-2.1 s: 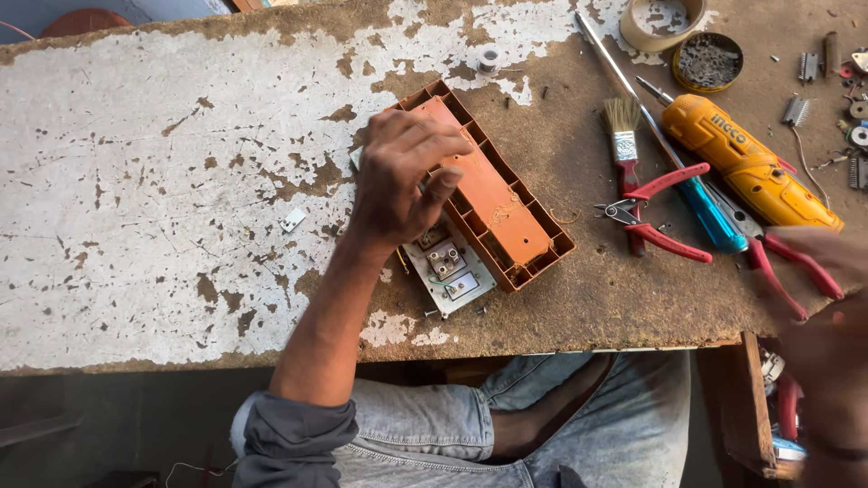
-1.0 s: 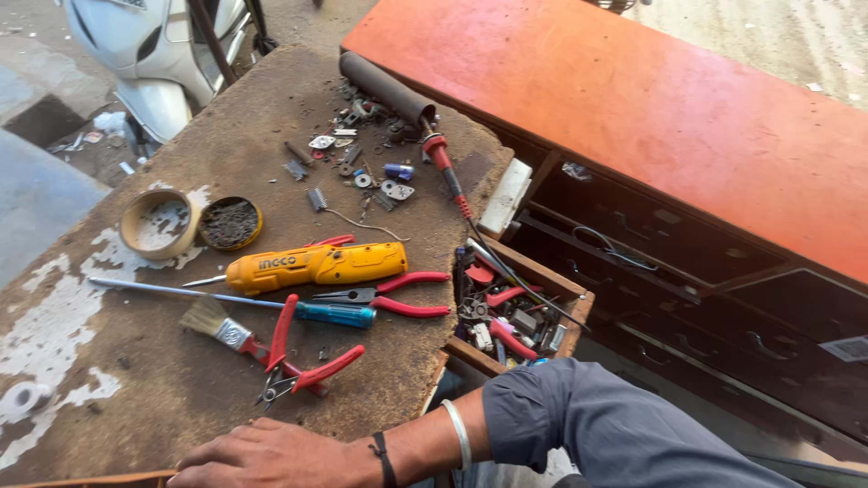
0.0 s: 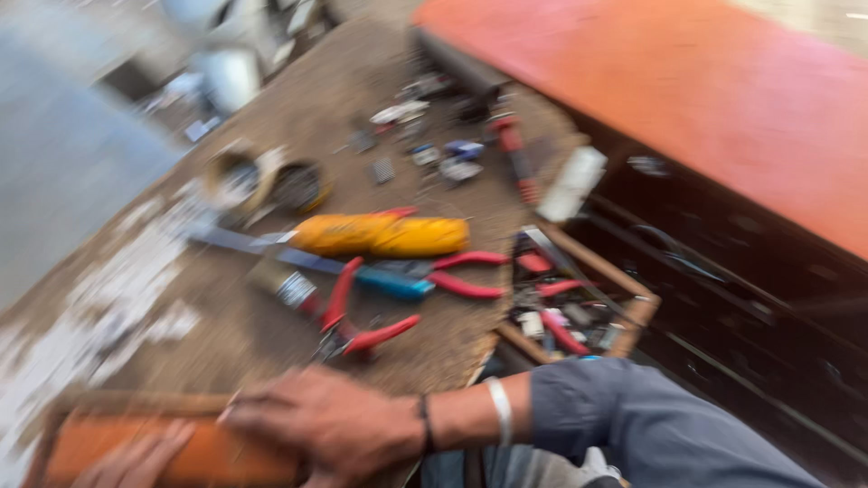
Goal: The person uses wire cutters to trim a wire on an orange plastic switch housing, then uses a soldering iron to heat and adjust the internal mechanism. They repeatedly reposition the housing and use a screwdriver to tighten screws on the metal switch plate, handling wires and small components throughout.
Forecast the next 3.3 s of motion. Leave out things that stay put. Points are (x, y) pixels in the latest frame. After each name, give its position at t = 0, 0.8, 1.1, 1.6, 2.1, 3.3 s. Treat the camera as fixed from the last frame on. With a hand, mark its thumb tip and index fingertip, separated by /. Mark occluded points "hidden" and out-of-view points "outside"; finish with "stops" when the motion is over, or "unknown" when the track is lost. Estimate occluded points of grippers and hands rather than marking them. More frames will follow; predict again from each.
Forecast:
orange plastic switch housing: (183, 446) (171, 459) (174, 460) (173, 468) (162, 478) (177, 462)
left hand: (186, 447)/(187, 398) outside/(190, 429) outside/(192, 431) outside/(182, 424) (180, 483)/(174, 418) (175, 480)/(177, 417)
right hand: (285, 482)/(233, 418) outside/(229, 408) outside/(229, 410) outside/(230, 414) outside/(229, 419) outside/(233, 411)

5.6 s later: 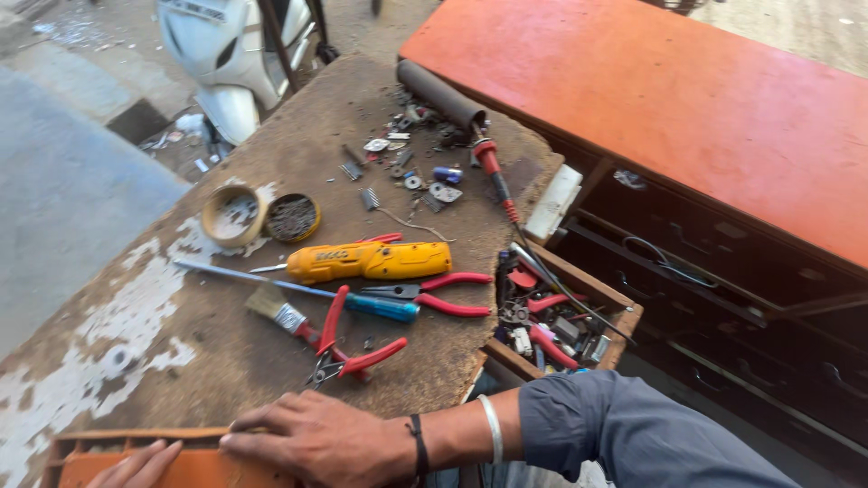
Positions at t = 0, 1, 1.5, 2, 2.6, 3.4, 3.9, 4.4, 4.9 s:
orange plastic switch housing: (183, 465) (165, 486) (164, 485) (163, 484) outside outside outside outside outside
left hand: (153, 485)/(151, 446) outside/(162, 441) outside/(162, 439) outside/(173, 432) outside/(168, 447) outside/(174, 447) stops
right hand: (278, 483)/(228, 438) outside/(217, 430) outside/(214, 433) outside/(214, 430) outside/(208, 438) outside/(208, 448) outside/(201, 444) outside/(204, 456) outside/(207, 435)

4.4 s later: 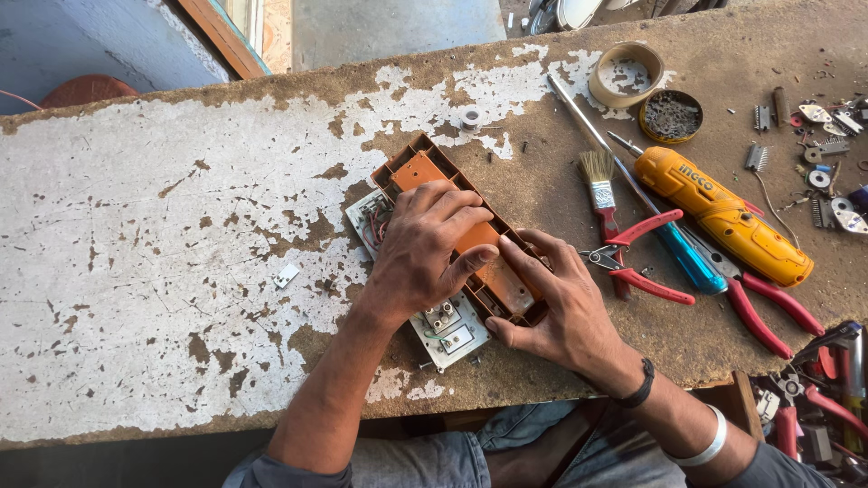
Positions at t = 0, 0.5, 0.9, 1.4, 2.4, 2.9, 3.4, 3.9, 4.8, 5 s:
left hand: (493, 258)/(484, 214) (494, 255)/(483, 213) (493, 257)/(485, 214) (490, 258)/(483, 214) (494, 262)/(485, 216) (495, 262)/(486, 219) (494, 265)/(486, 219) (495, 265)/(486, 222) (499, 253)/(498, 230) (498, 252)/(498, 226)
right hand: (492, 329)/(505, 240) (494, 325)/(517, 228) (490, 326)/(501, 248) (489, 326)/(507, 247) (492, 326)/(512, 244) (492, 328)/(527, 235) (491, 328)/(516, 240) (492, 329)/(519, 244) (493, 328)/(526, 246) (492, 329)/(525, 247)

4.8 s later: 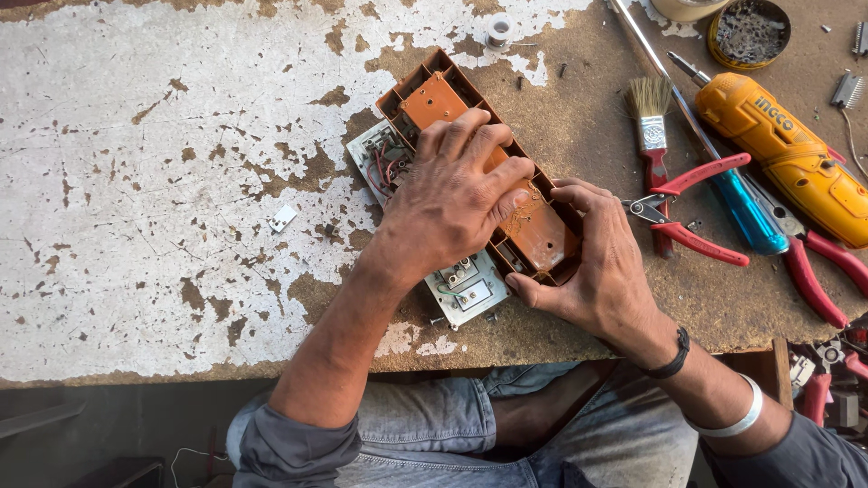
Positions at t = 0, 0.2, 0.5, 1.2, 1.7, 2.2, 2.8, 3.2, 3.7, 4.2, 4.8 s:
left hand: (525, 196)/(526, 168) (523, 195)/(526, 164) (522, 196)/(522, 167) (529, 207)/(522, 171) (523, 207)/(521, 170) (526, 195)/(513, 174) (516, 181)/(510, 164) (518, 181)/(515, 163) (514, 181)/(510, 161) (516, 178)/(515, 158) (526, 179)/(522, 159)
right hand: (512, 281)/(559, 190) (511, 283)/(559, 191) (508, 283)/(558, 191) (508, 283)/(558, 191) (509, 285)/(565, 186) (510, 283)/(603, 189) (531, 268)/(616, 165) (531, 267)/(608, 163) (530, 262)/(597, 166) (529, 265)/(590, 169) (538, 264)/(597, 170)

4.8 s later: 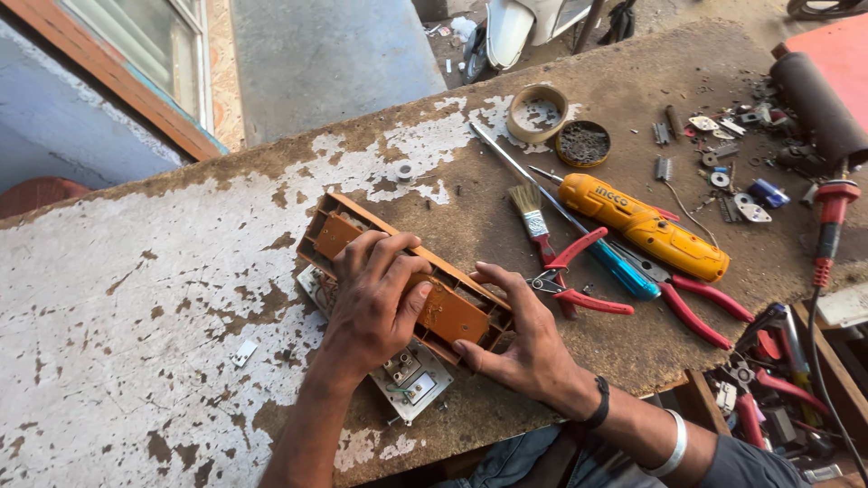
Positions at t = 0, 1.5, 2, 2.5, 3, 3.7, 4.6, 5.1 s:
left hand: (428, 283)/(423, 268) (391, 280)/(387, 265) (416, 281)/(414, 264) (416, 280)/(411, 267) (416, 281)/(409, 267) (415, 281)/(408, 267) (418, 285)/(413, 273) (426, 297)/(419, 274)
right hand: (456, 349)/(480, 265) (479, 354)/(491, 274) (457, 339)/(473, 262) (450, 335)/(468, 264) (448, 336)/(465, 267) (446, 338)/(463, 268) (442, 341)/(452, 277) (446, 343)/(437, 289)

